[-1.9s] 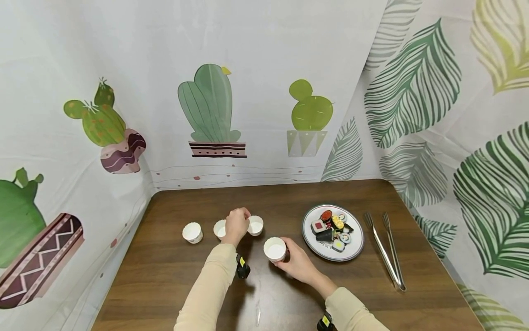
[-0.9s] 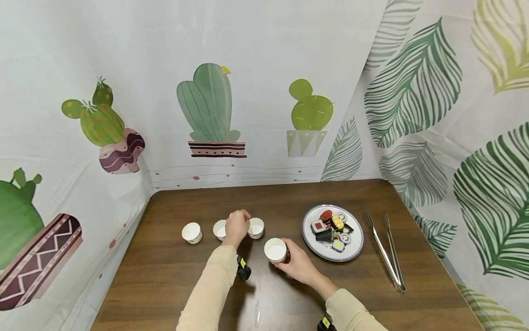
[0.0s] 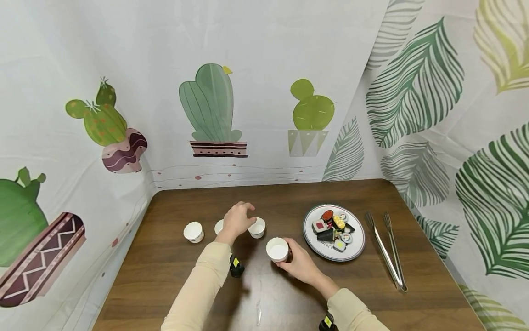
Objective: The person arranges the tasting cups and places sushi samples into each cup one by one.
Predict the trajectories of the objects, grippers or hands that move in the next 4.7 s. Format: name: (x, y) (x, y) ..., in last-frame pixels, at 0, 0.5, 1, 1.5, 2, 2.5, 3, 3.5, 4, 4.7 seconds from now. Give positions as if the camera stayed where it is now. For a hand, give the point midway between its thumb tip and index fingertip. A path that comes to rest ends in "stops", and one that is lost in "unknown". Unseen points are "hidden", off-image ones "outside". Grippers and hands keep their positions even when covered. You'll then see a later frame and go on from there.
white paper cup: hidden hidden hidden hidden hidden hidden hidden (283, 246) (284, 242) (282, 228)
left hand: (256, 214) (267, 214) (281, 221) (286, 232) (284, 238) (281, 240) (279, 239) (282, 236) (282, 229) (281, 218)

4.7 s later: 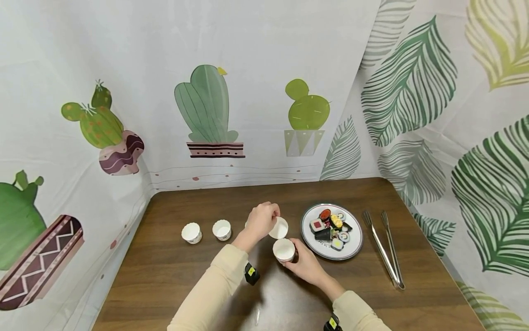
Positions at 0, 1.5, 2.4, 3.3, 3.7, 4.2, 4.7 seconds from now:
left hand: (277, 218) (277, 217) (277, 219) (277, 216) (278, 214) (284, 217) (287, 223)

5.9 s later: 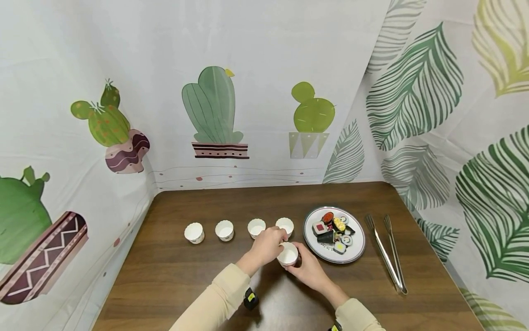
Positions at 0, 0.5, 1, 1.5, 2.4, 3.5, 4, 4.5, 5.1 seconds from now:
white paper cup: hidden (286, 254) (286, 254) (285, 253) (272, 248) (230, 251) (209, 255) (195, 260) (189, 263)
left hand: (286, 245) (283, 244) (283, 242) (284, 240) (270, 235) (226, 239) (204, 246) (190, 252) (182, 256)

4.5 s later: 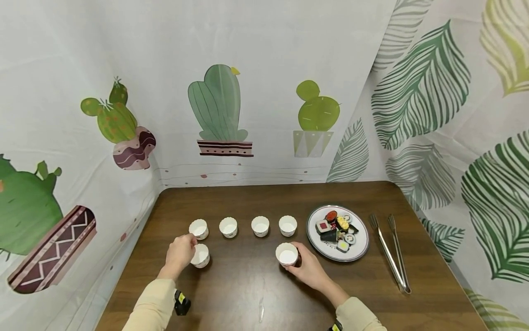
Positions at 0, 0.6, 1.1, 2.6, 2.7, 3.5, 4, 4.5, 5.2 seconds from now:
white paper cup: (200, 256) (193, 258) (192, 258) stops
left hand: (194, 248) (187, 252) (186, 251) (213, 233) (217, 233) (249, 237) (265, 241) (276, 243) (276, 246)

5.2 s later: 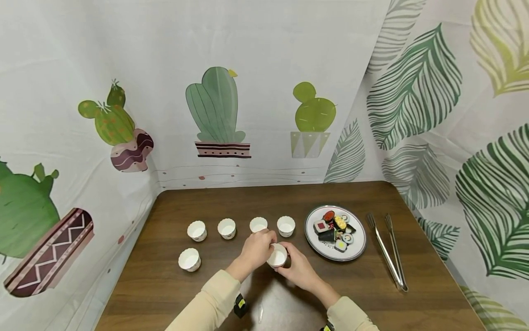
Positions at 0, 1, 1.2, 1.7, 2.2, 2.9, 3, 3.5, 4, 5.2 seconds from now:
white paper cup: hidden (277, 254) (275, 252) (271, 247) (258, 246) (237, 253) (234, 254) (227, 257) stops
left hand: (274, 247) (274, 243) (273, 241) (270, 237) (256, 233) (236, 243) (233, 244) (226, 247) (221, 250) (222, 251)

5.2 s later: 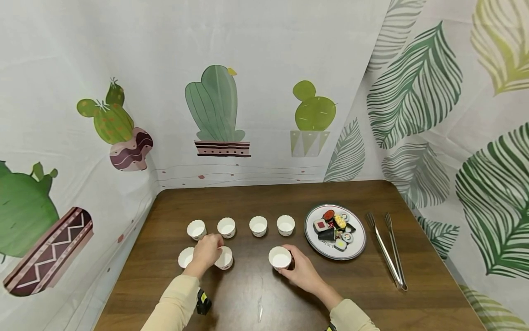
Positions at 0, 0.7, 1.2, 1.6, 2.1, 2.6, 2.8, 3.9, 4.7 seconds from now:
left hand: (222, 250) (230, 241) (246, 239) (258, 237) (270, 241) (272, 244) (272, 245) (270, 246) (270, 241)

